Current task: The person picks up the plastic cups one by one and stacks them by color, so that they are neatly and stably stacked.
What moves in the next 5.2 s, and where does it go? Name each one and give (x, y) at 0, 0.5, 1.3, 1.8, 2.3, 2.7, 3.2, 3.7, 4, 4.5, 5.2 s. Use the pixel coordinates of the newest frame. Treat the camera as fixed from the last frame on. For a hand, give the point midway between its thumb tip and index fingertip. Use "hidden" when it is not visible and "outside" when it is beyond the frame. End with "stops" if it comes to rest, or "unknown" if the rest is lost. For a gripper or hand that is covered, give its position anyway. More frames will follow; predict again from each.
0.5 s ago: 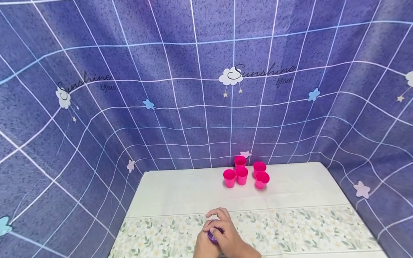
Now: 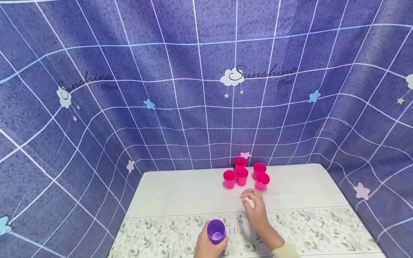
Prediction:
stack of purple cups: (216, 231) (216, 231) (216, 232) (216, 232) (216, 232) (216, 232) (216, 234) (215, 237) (213, 239) stops
pink plastic cup: (262, 181) (259, 182) (259, 182) (250, 196) (242, 201) (235, 205) (228, 213) (222, 221) (219, 226) stops
right hand: (237, 199) (250, 180) (254, 179) (246, 187) (240, 191) (233, 194) (224, 203) (213, 215) (207, 225) (204, 230) (208, 219)

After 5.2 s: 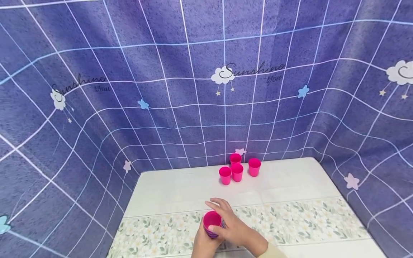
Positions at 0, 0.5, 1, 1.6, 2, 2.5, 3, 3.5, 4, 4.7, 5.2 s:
pink plastic cup: (237, 173) (237, 173) (236, 172) (235, 171) (236, 172) (240, 175) (240, 178) (236, 179) (228, 185) (223, 190) (219, 197)
right hand: (204, 214) (215, 190) (228, 171) (228, 174) (230, 175) (232, 177) (233, 180) (229, 179) (227, 178) (221, 177) (216, 184)

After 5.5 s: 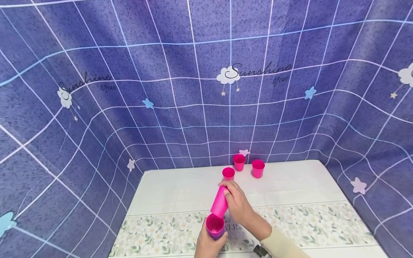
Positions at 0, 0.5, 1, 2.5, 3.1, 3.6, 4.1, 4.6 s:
pink plastic cup: (220, 202) (218, 209) (216, 216) (212, 223) stops
right hand: (218, 188) (213, 196) (208, 208) (202, 221) (210, 208) (214, 195) (219, 184) (222, 181)

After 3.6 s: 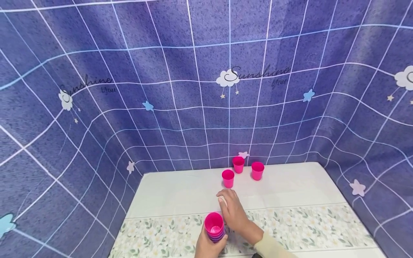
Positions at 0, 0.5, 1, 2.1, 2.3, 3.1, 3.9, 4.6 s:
pink plastic cup: (228, 178) (228, 178) (227, 178) (226, 186) (226, 188) (222, 193) (220, 198) (222, 206)
right hand: (214, 197) (219, 186) (221, 183) (220, 183) (219, 185) (215, 182) (213, 187) (215, 195)

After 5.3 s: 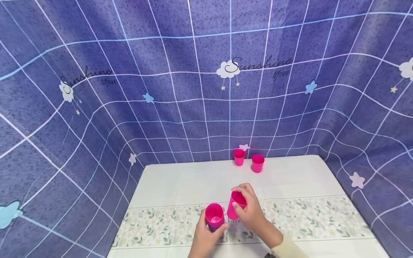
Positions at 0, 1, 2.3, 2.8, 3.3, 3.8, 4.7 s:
stack of purple cups: (215, 226) (214, 226) (211, 225) (215, 218) (215, 218) (214, 218) (200, 218)
pink plastic cup: (214, 214) (214, 214) (216, 210) (238, 202) (249, 210) (250, 214) (249, 217)
pink plastic cup: (236, 205) (244, 219) hidden (246, 226) (246, 226) (246, 226) hidden
left hand: (216, 214) (213, 214) (215, 214) (216, 215) (216, 215) (216, 215) (197, 211)
right hand: (228, 197) (236, 219) (209, 212) (233, 199) (240, 209) (241, 212) (251, 187)

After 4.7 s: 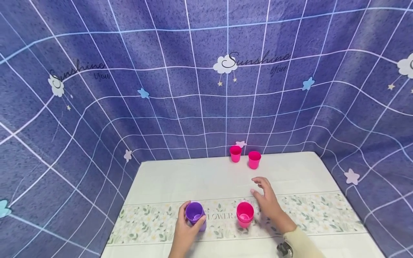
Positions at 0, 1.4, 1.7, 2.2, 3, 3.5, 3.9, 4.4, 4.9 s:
pink plastic cup: (254, 160) (252, 159) (252, 162) (254, 173) (252, 196) (246, 207) (243, 212) stops
left hand: (193, 209) (225, 236) (231, 218) (244, 211) stops
right hand: (248, 184) (245, 159) (247, 160) (248, 167) (249, 185) (239, 201) (234, 212) (233, 206) (238, 191)

